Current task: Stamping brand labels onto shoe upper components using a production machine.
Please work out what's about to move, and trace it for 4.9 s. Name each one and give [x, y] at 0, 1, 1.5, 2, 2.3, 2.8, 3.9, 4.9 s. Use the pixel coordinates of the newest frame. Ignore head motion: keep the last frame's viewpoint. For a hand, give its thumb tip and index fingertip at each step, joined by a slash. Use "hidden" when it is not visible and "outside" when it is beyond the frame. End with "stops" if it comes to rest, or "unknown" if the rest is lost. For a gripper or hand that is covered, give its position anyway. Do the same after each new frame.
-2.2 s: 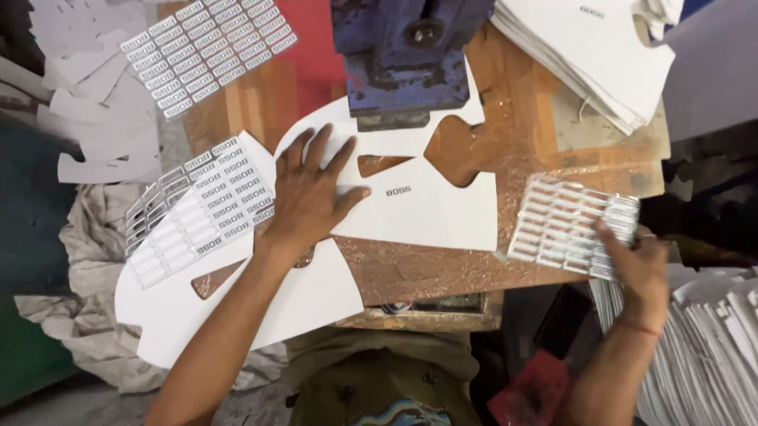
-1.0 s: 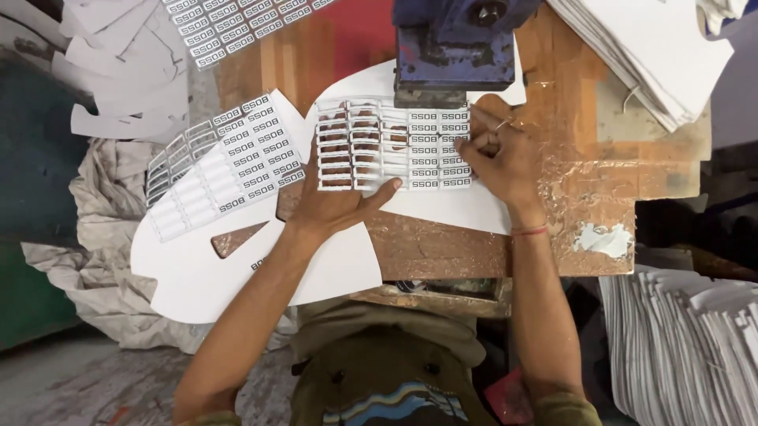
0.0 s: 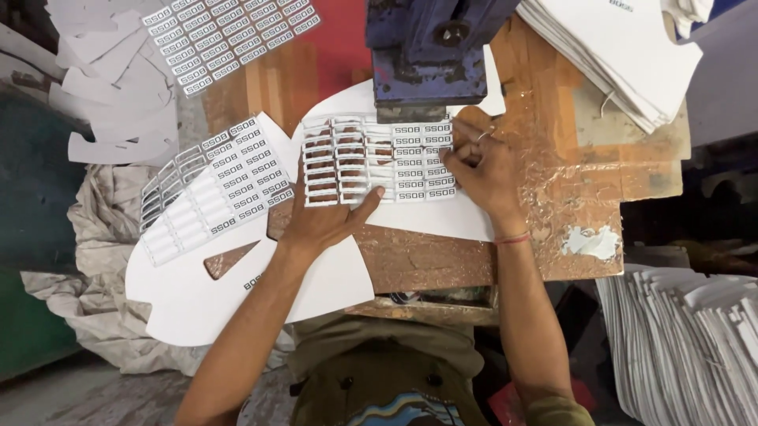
white shoe upper: [245, 269] [222, 288] [380, 258] [358, 239] [91, 148] hidden hidden hidden
white shoe upper: [400, 166] [400, 166] [400, 166] [400, 166] [400, 166] [369, 166] [215, 256] [223, 254]
white shoe upper: hidden hidden hidden hidden hidden [557, 7] [717, 18] [410, 175]
partly used BOSS label sheet: [379, 160] [364, 150] [364, 150] [364, 150] [364, 150] [328, 174] [184, 279] [191, 273]
partly used BOSS label sheet: [216, 191] [174, 215] [351, 214] [536, 227] [552, 199] [556, 205] [575, 225] [575, 225]
left hand: [379, 187]/[367, 154] [159, 226]/[143, 195] [358, 169]/[322, 208] [328, 194]/[323, 151] [57, 222]/[57, 222] [348, 104]/[337, 77] [321, 203]/[295, 143] [382, 151]/[355, 88]
right hand: [445, 151]/[454, 156] [480, 241]/[484, 213] [407, 193]/[414, 180] [554, 236]/[566, 250] [588, 230]/[591, 221] [598, 208]/[629, 193] [726, 35]/[739, 22] [434, 170]/[454, 123]

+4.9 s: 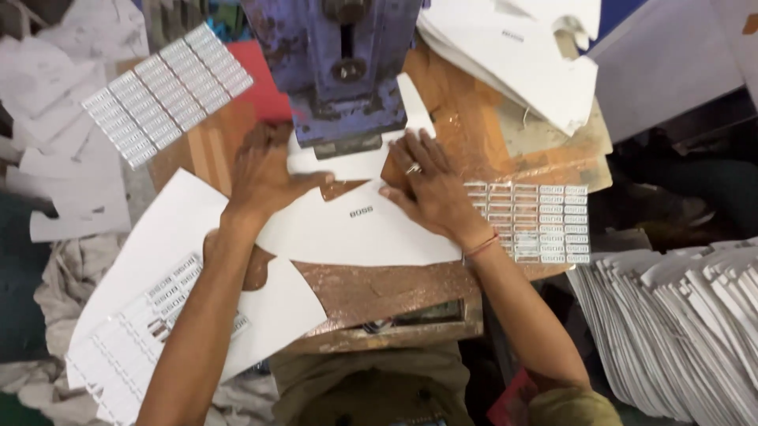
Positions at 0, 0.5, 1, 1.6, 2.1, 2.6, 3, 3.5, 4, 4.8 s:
white shoe upper: [184, 308] [184, 308] [184, 308] [184, 308] [184, 308] [184, 308] [184, 308] [184, 308] [184, 308] [187, 361]
partly used BOSS label sheet: [154, 334] [154, 334] [154, 334] [154, 334] [154, 334] [154, 334] [154, 334] [154, 334] [154, 334] [171, 383]
partly used BOSS label sheet: [525, 224] [525, 224] [512, 232] [336, 147] [333, 145] [332, 186] [335, 188] [335, 189] [334, 191] [304, 165]
left hand: [331, 180]/[295, 125] [327, 195]/[304, 155] [328, 197]/[326, 163] [328, 208]/[324, 178] [328, 209]/[322, 180] [311, 196]/[228, 138] [295, 206]/[289, 166] [297, 207]/[290, 169] [289, 218]/[290, 169] [144, 317]/[116, 302]
right hand: [382, 191]/[394, 143] [526, 209]/[585, 180] [514, 209]/[545, 177] [401, 116]/[400, 87] [401, 130]/[397, 105] [397, 188]/[396, 150] [399, 182]/[401, 145] [399, 182]/[399, 146] [399, 188]/[402, 149] [427, 275]/[422, 246]

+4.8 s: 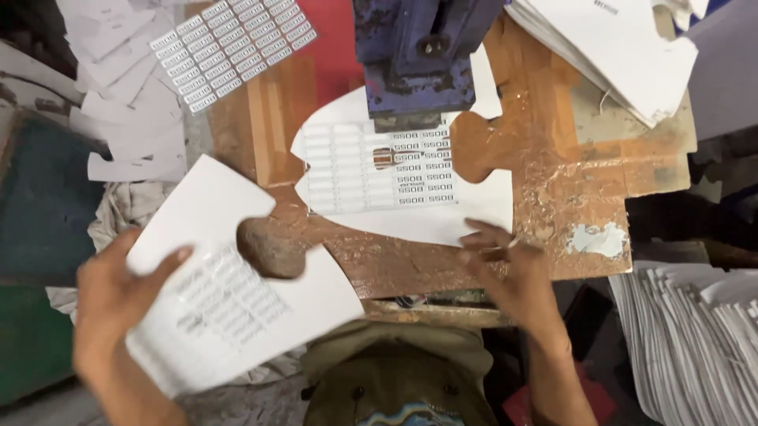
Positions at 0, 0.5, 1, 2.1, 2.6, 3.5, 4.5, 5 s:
white shoe upper: [225, 302] [359, 243] [359, 244] hidden hidden hidden hidden hidden
white shoe upper: [403, 168] [403, 168] [403, 168] [409, 164] [299, 200] [251, 236] stops
white shoe upper: hidden hidden hidden [627, 17] outside [402, 227] [406, 143] [409, 144]
partly used BOSS label sheet: [207, 319] [334, 254] [328, 297] [579, 223] [554, 204] [554, 204] [560, 172] [570, 174]
partly used BOSS label sheet: [379, 166] [379, 166] [379, 166] [388, 162] [284, 217] [230, 254] stops
left hand: [185, 254]/[160, 235] [367, 188]/[341, 163] [365, 192]/[338, 161] [376, 118]/[355, 79] [244, 194]/[222, 160] [387, 213]/[351, 141] [392, 142]/[372, 101] [394, 166]/[376, 119]
right hand: [471, 254]/[470, 223] [393, 220]/[408, 189] [351, 361]/[331, 365] [584, 195]/[584, 199] [541, 59]/outside [462, 241]/[478, 206] [469, 157]/[482, 124] [582, 194]/[601, 183]

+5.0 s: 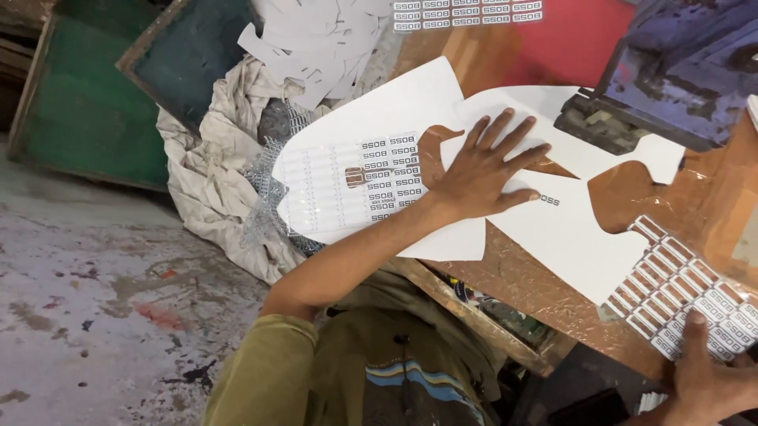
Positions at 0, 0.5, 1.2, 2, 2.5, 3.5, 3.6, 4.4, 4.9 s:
white shoe upper: [373, 175] [373, 175] [373, 175] [373, 175] [373, 175] [506, 246] [504, 246] [248, 73] hidden
partly used BOSS label sheet: [685, 302] [636, 256] [547, 171] [553, 174] [557, 175] [557, 151] [557, 151] [557, 151] [558, 177]
partly used BOSS label sheet: [352, 181] [352, 181] [352, 181] [352, 181] [352, 181] [496, 257] [495, 257] [708, 286] [755, 370]
left hand: [535, 198]/[547, 146] [530, 206]/[548, 150] [540, 208]/[541, 175] [532, 194]/[527, 174] [529, 199]/[525, 177] [524, 204]/[511, 168] [528, 205]/[514, 165] [234, 116]/[237, 99] [568, 124]/[562, 100]

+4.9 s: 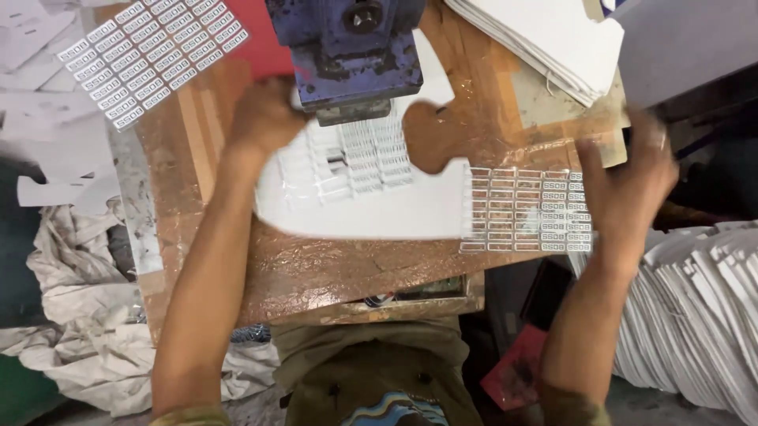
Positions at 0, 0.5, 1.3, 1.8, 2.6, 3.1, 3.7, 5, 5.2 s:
white shoe upper: [355, 163] [207, 287] [199, 283] [199, 283] [199, 283] [199, 283] [199, 283] [315, 295] [345, 242]
white shoe upper: [551, 30] [542, 17] [386, 216] [374, 166] [355, 163] stops
partly used BOSS label sheet: [338, 156] [183, 298] [172, 303] [172, 303] [172, 303] [172, 303] [172, 303] [293, 323] [324, 253]
partly used BOSS label sheet: [529, 211] [529, 211] [529, 211] [529, 211] [323, 192] [333, 153] [334, 153] [165, 277] [165, 277]
left hand: [318, 108]/[302, 90] [145, 256]/[107, 247] [365, 209]/[322, 136] [349, 144]/[307, 88] [364, 207]/[325, 130] [330, 180]/[317, 158] [332, 182]/[313, 142] [267, 254]/[249, 238] [332, 187]/[308, 175]
right hand: [579, 143]/[620, 114] [543, 43]/[561, 21] [415, 213]/[423, 162] [418, 164]/[431, 124] [400, 192]/[404, 191] [404, 148]/[403, 116] [406, 146]/[409, 108] [380, 262]/[383, 209] [374, 216]/[376, 189]

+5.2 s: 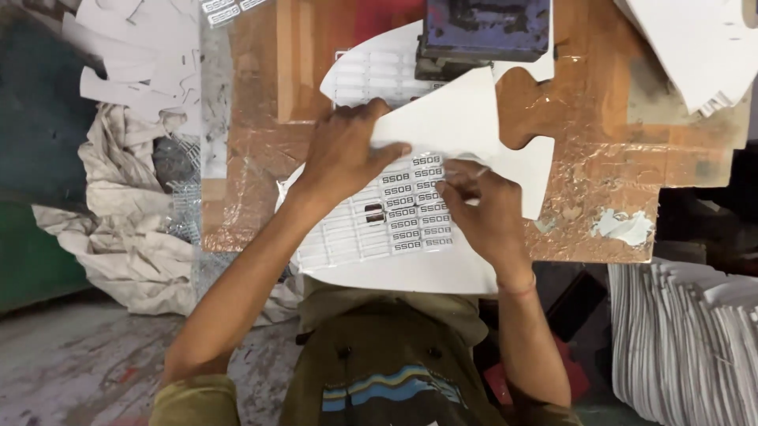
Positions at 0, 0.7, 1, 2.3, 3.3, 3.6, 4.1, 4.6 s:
white shoe upper: [400, 207] [251, 205] [61, 34] hidden hidden hidden hidden hidden
white shoe upper: hidden [690, 17] [690, 17] [460, 189] [442, 137] [447, 131] [437, 121] [437, 121]
partly used BOSS label sheet: [377, 213] [569, 197] [558, 186] [628, 215] [632, 220] [656, 226] [418, 99] [420, 94]
left hand: [407, 146]/[384, 127] [190, 172]/[169, 132] [179, 134]/[158, 102] [356, 99]/[377, 85] [416, 118]/[397, 56] [418, 156]/[405, 88] [426, 184]/[408, 95] [400, 120]/[397, 86]
right hand: [440, 187]/[449, 159] [643, 208]/[653, 196] [621, 195]/[638, 183] [493, 272]/[479, 216] [568, 197]/[641, 168] [700, 250]/[713, 263] [487, 126]/[497, 96] [488, 115]/[502, 84]

